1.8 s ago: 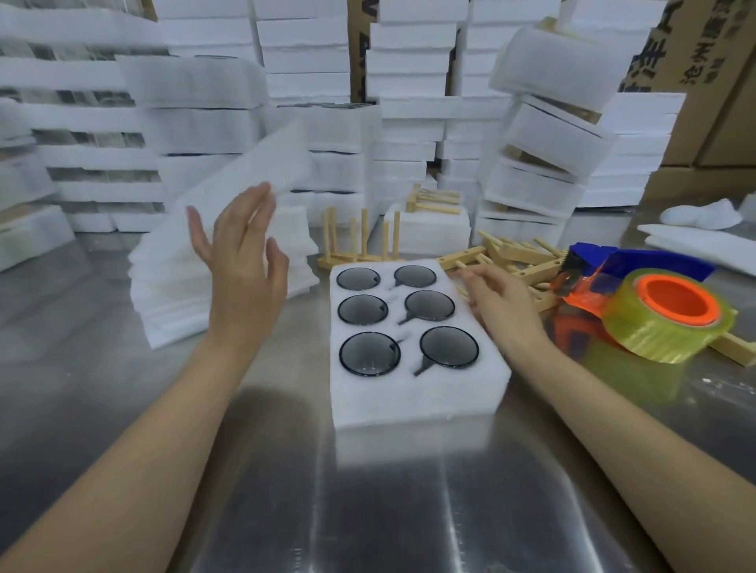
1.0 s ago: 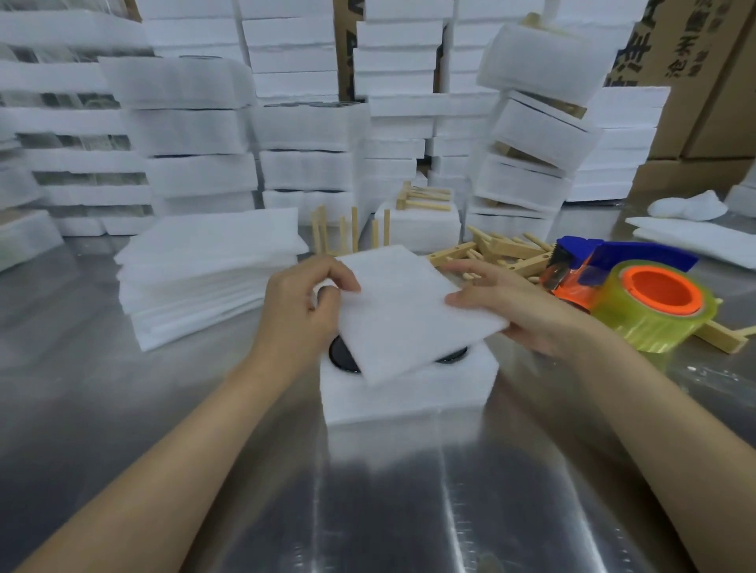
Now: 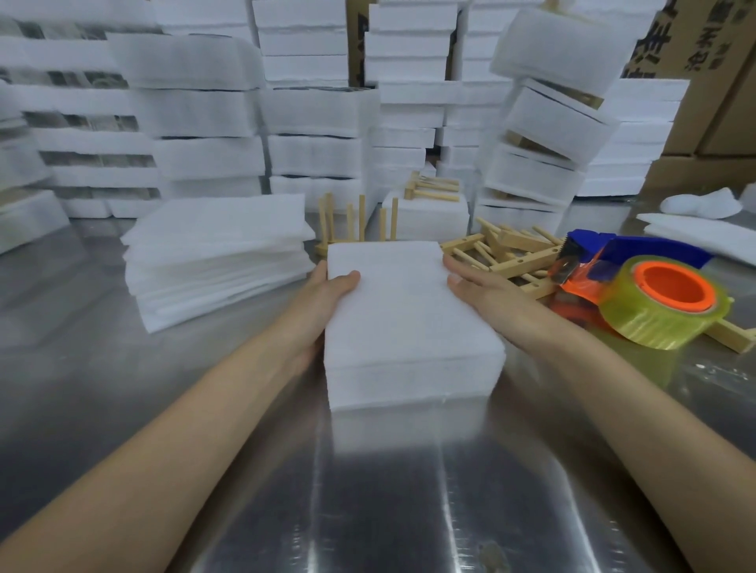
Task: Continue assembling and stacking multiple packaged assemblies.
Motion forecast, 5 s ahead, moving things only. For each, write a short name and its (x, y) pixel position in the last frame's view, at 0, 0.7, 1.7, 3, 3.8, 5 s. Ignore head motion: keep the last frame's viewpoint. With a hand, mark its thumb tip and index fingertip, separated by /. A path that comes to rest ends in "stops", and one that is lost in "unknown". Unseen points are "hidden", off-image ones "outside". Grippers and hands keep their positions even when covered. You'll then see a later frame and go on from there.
wooden three-peg rack: (517, 262) (517, 260) (425, 280) (396, 283) stops
blue and orange tape dispenser: (643, 287) (643, 287) (643, 287) hidden (538, 168) (544, 226)
left hand: (359, 273)/(359, 259) (365, 274)/(334, 247) (387, 287)/(334, 244) unknown
right hand: (445, 271)/(437, 256) (487, 283)/(495, 306) (448, 271)/(430, 261) unknown

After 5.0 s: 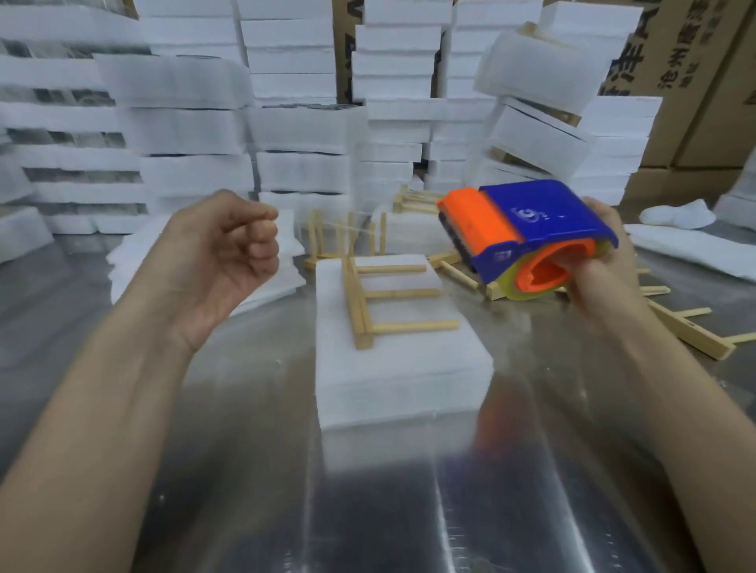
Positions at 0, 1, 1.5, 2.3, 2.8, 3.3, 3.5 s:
blue and orange tape dispenser: (528, 240) (475, 270) (474, 279) (489, 273) (572, 282) (581, 281) (582, 284)
left hand: (265, 211)/(269, 217) (289, 301)/(277, 331) (312, 364)/(307, 319) (371, 299)/(371, 259) (365, 302)/(367, 262) (471, 295)/(466, 273) (476, 289)/(468, 287)
right hand: (536, 235)/(574, 197) (501, 273)/(516, 240) (498, 290)/(516, 253) (523, 278)/(547, 221) (613, 290)/(611, 250) (613, 292)/(617, 249) (624, 292)/(619, 248)

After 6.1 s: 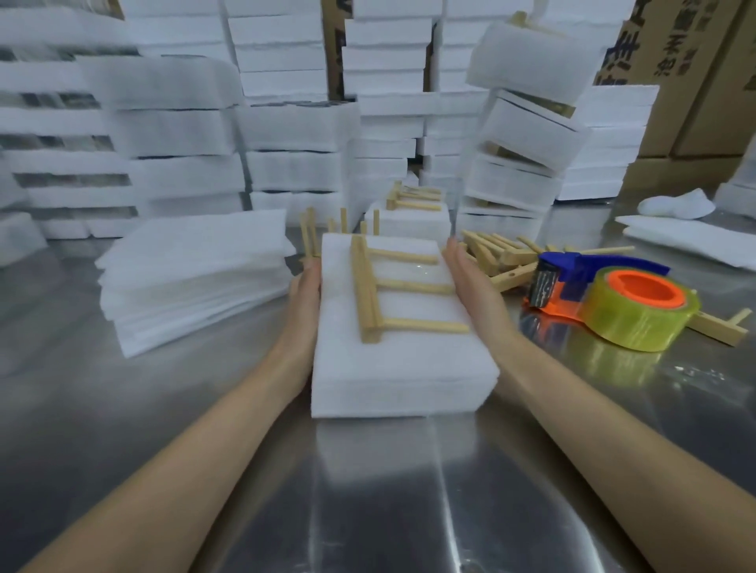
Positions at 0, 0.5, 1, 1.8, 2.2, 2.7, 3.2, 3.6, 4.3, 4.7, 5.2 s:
white foam tray with six glass cups: (402, 388) (400, 366) (398, 348) (362, 332) (419, 202) (401, 191) (416, 189) stops
thin white foam sheet: (396, 307) (396, 308) (395, 309) (373, 272) (414, 160) (392, 160) hidden hidden (418, 168) stops
wooden three-peg rack: (392, 287) (387, 291) (382, 294) (362, 258) (428, 150) (409, 153) (416, 155) (422, 157) stops
white foam tray with six glass cups: (298, 126) (298, 126) (298, 126) (298, 126) (298, 126) (298, 126) (282, 126) (292, 75) (401, 336) (406, 379) (406, 379)
thin white foam sheet: (195, 242) (195, 242) (195, 242) (195, 242) (195, 242) (195, 242) (195, 242) (195, 242) (198, 240) (187, 235) (410, 294)

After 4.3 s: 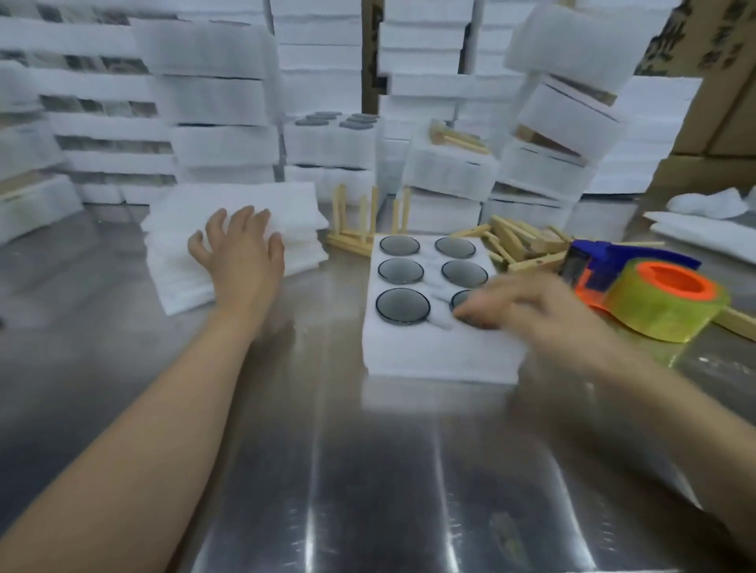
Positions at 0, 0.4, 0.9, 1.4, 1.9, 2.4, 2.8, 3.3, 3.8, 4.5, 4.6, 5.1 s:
white foam tray with six glass cups: (439, 307) (445, 346) stops
thin white foam sheet: (236, 209) (231, 202) (444, 271) (437, 279) (437, 282) (436, 280) (440, 279) (442, 276) (441, 278) (444, 276) stops
wooden three-peg rack: hidden hidden hidden hidden hidden (522, 243) (519, 242) (523, 231) (514, 200) (489, 223) (475, 226) (457, 245)
left hand: (270, 235)/(260, 216) (251, 206)/(251, 194) (360, 261)/(392, 253) (391, 267)/(398, 239) (414, 280)/(409, 249) (422, 284)/(403, 244) (421, 286)/(382, 244) (423, 288)/(381, 244) (420, 286)/(380, 244) (420, 284)/(380, 242) (421, 284)/(380, 243) (413, 250)/(375, 232)
right hand: (459, 306)/(459, 312) (488, 255)/(484, 246) (477, 254)/(474, 243) (464, 253)/(471, 242) (454, 261)/(447, 241) (457, 261)/(443, 247) (501, 270)/(504, 261) (508, 247)/(510, 237) (529, 184)/(531, 194) (522, 228)/(519, 221) (509, 218)/(504, 219) (473, 253)/(471, 253)

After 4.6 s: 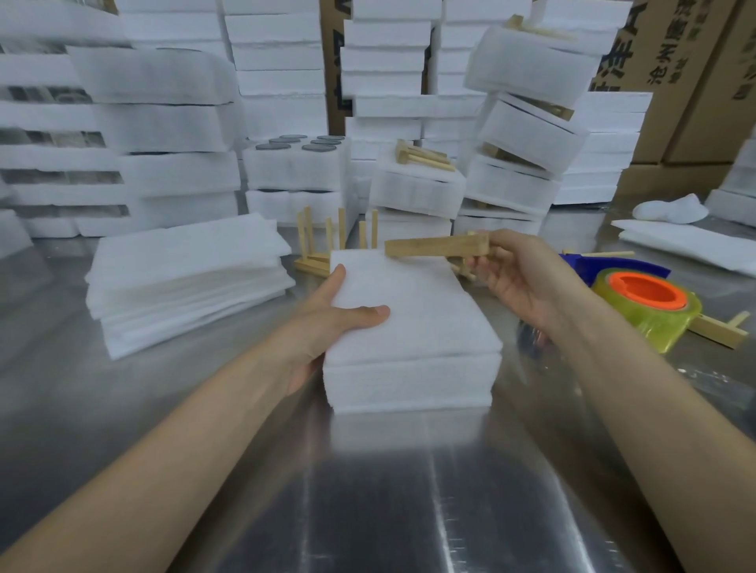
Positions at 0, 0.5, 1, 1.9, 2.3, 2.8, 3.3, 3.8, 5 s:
blue and orange tape dispenser: (631, 299) (631, 299) (631, 299) (631, 299) (609, 301) (554, 173) (454, 234) (528, 218) (523, 274)
wooden three-peg rack: (438, 247) (414, 271) (394, 283) stops
left hand: (388, 310)/(346, 266) (374, 275)/(339, 256) (357, 259)/(353, 254) (352, 256)/(361, 263) (329, 254)/(375, 279) (314, 205)/(362, 249) (349, 228)/(374, 244) (231, 187)/(216, 200) (316, 327)/(311, 324)
right hand: (475, 236)/(471, 237) (438, 275)/(438, 274) (409, 313)/(399, 306) (436, 259)/(430, 268) (658, 294)/(678, 313) (554, 229)/(545, 215) (482, 284)/(484, 212) (548, 249)/(595, 168) (557, 279)/(566, 239)

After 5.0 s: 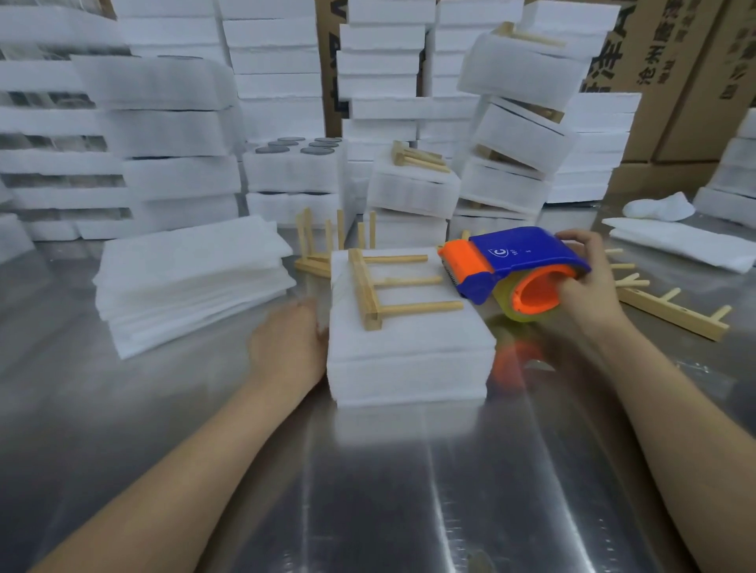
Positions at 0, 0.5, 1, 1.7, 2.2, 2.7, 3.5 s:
blue and orange tape dispenser: (516, 272) (515, 270) (567, 279) (558, 279) (528, 282) (519, 268) (645, 221)
left hand: (318, 325)/(313, 322) (401, 246)/(389, 249) (398, 253)/(383, 241) (480, 294)/(469, 264) (471, 296)/(462, 282) (473, 294)/(462, 282) (478, 294)/(462, 267)
right hand: (549, 277)/(557, 239) (547, 278)/(556, 236) (616, 291)/(604, 235) (624, 280)/(582, 228) (576, 260)/(538, 222) (558, 227)/(508, 198) (694, 230)/(698, 227)

